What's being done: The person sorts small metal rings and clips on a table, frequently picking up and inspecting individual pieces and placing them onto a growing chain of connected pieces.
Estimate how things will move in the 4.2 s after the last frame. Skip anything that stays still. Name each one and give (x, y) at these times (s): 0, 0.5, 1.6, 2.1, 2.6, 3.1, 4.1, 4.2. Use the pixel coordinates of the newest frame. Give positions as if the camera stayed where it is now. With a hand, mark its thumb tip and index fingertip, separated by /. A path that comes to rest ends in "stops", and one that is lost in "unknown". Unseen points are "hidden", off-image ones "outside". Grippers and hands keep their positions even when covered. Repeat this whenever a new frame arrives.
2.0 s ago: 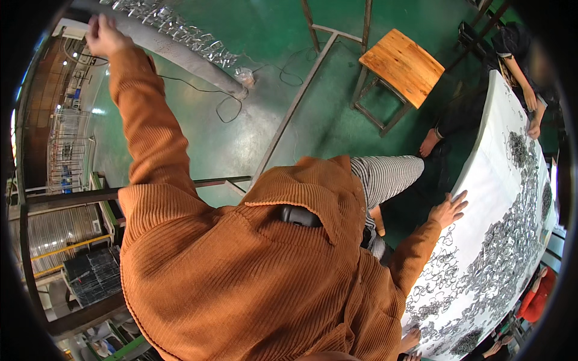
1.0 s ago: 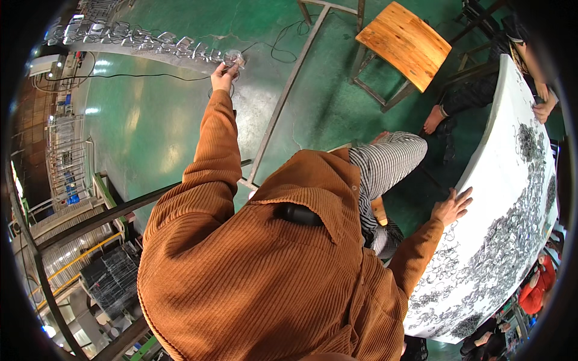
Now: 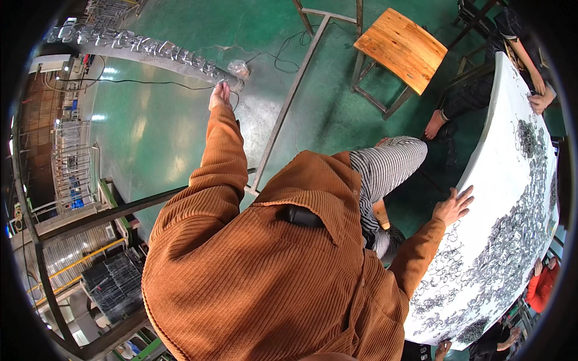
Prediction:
chain of metal clips and hooks: hidden hidden hidden hidden (483, 223) (438, 251) (434, 248) (434, 248)
left hand: (218, 85)/(219, 84) (291, 88)/(289, 85) (475, 263)/(485, 264) (481, 218)/(488, 223) (481, 223)/(485, 224) (440, 250)/(446, 249) (433, 244)/(440, 244) (434, 243)/(440, 244)
right hand: (446, 205)/(454, 190) (437, 180)/(442, 171) (412, 283)/(411, 287) (416, 256)/(415, 260) (396, 249)/(396, 254) (428, 254)/(428, 259) (417, 268)/(418, 269) (417, 271)/(418, 272)

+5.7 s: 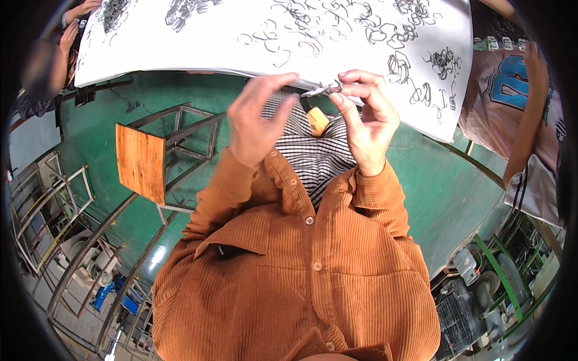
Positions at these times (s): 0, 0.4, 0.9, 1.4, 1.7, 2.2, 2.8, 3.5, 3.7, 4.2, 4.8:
chain of metal clips and hooks: (322, 90) (324, 103) (315, 111) (309, 98) (309, 106) (314, 112) (315, 114) (319, 107) (325, 103) (315, 107) (315, 107)
silver metal clip: hidden (170, 32) (181, 22) (298, 91) hidden hidden hidden hidden hidden hidden hidden
silver metal clip: hidden hidden hidden hidden hidden hidden hidden hidden hidden (203, 34) (309, 101)
curved wire hook: hidden hidden hidden hidden hidden hidden (340, 55) (342, 98) (338, 102) hidden hidden
left hand: (287, 90)/(288, 76) (181, 31)/(170, 24) (181, 23)/(179, 19) (299, 99)/(300, 78) (296, 111)/(304, 96) (304, 118)/(314, 104) (305, 119)/(315, 106) (313, 116)/(315, 98) (316, 112)/(316, 96) (216, 35)/(213, 22) (299, 103)/(301, 91)
right hand: (328, 97)/(337, 89) (331, 110)/(336, 108) (323, 118)/(326, 114) (310, 107)/(315, 104) (321, 104)/(326, 96) (335, 26)/(339, 27) (351, 57)/(345, 54) (346, 90)/(344, 86) (340, 107)/(342, 103) (331, 116)/(333, 118) (318, 114)/(323, 112)

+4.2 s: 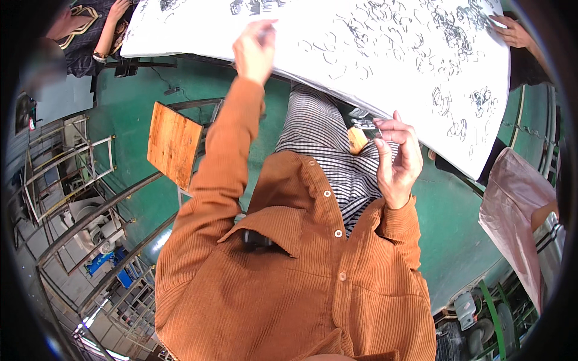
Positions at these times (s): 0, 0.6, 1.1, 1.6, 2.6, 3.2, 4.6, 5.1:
chain of metal clips and hooks: (365, 124) (364, 124) (356, 128) (356, 132) (365, 122) (364, 129) (356, 115) (361, 116)
silver metal clip: (265, 32) (360, 117) hidden hidden hidden hidden hidden hidden
silver metal clip: hidden hidden hidden hidden hidden (249, 18) (356, 115) hidden
left hand: (276, 36)/(275, 23) (350, 117)/(354, 107) (350, 132)/(352, 122) (348, 135)/(352, 126) (323, 90)/(330, 79) (259, 21)/(253, 13) (349, 122)/(345, 111) (353, 124)/(350, 113)
right hand: (378, 135)/(380, 137) (366, 131)/(371, 130) (362, 134)/(367, 132) (361, 48)/(365, 46) (373, 133)/(377, 132) (369, 136)/(373, 138) (341, 39)/(345, 37) (390, 99)/(386, 96)

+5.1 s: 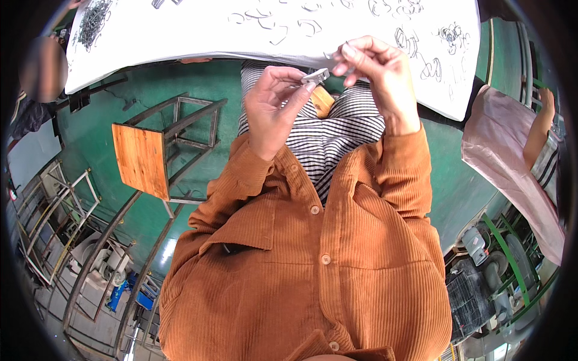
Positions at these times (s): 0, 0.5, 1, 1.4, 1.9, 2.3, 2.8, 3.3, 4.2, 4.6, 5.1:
chain of metal clips and hooks: (316, 77) (325, 80) (327, 83) (323, 83) (315, 81) (310, 83) (305, 83) (314, 86) (315, 88) (320, 91) (321, 89)
silver metal clip: hidden hidden outside (231, 6) (300, 69) hidden hidden hidden hidden hidden hidden
curved wire hook: (338, 54) (334, 77) hidden hidden hidden hidden hidden hidden hidden hidden hidden
left hand: (308, 88)/(301, 76) (310, 86)/(308, 74) outside (232, 10)/outside (301, 79)/(293, 58) (302, 90)/(302, 78) (297, 90)/(299, 77) (301, 93)/(305, 81) (304, 96)/(309, 85) (308, 97)/(311, 86) (309, 97)/(314, 86)
right hand: (345, 50)/(340, 48) (331, 86)/(337, 82) (334, 93)/(341, 91) (330, 94)/(338, 92) (322, 92)/(326, 91) (320, 90)/(323, 88) (289, 14)/(275, 6) (351, 10)/outside (362, 18)/(354, 0) (378, 27)/(363, 14) (380, 19)/(372, 1)

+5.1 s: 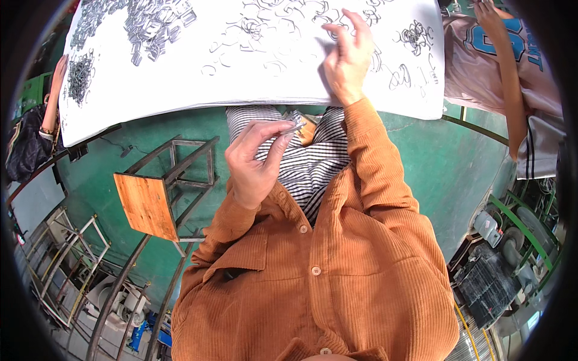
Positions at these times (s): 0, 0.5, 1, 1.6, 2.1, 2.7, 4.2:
left hand: (284, 135)/(286, 125) (286, 136)/(288, 126) (292, 137)/(293, 127) (293, 132)/(291, 118) (292, 131)/(288, 117) (284, 128)/(281, 115) (164, 64)/(167, 62)
right hand: (338, 41)/(326, 26) (338, 37)/(338, 29) (296, 26)/(295, 17) (332, 102)/(326, 94) (324, 93)/(317, 86) (321, 46)/(324, 41) (295, 127)/(296, 122)

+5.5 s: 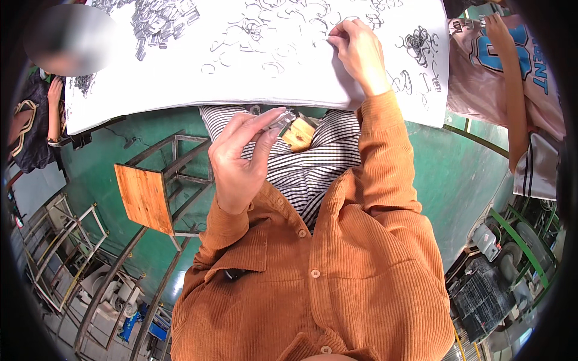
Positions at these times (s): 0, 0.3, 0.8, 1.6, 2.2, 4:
chain of metal clips and hooks: (282, 121) (283, 120) (288, 117) (278, 113) (276, 109) (265, 116)
silver metal clip: hidden hidden hidden (165, 26) (271, 98) hidden
curved wire hook: (329, 38) (325, 42) (301, 114) hidden hidden hidden
left hand: (275, 130)/(278, 109) (275, 129)/(279, 108) (278, 127)/(276, 114) (167, 28)/(157, 23) (270, 107)/(257, 86) (258, 128)/(252, 117)
right hand: (334, 38)/(335, 35) (330, 46)/(329, 39) (299, 122)/(304, 119) (291, 121)/(292, 119) (283, 117)/(287, 116) (278, 115)/(278, 115)

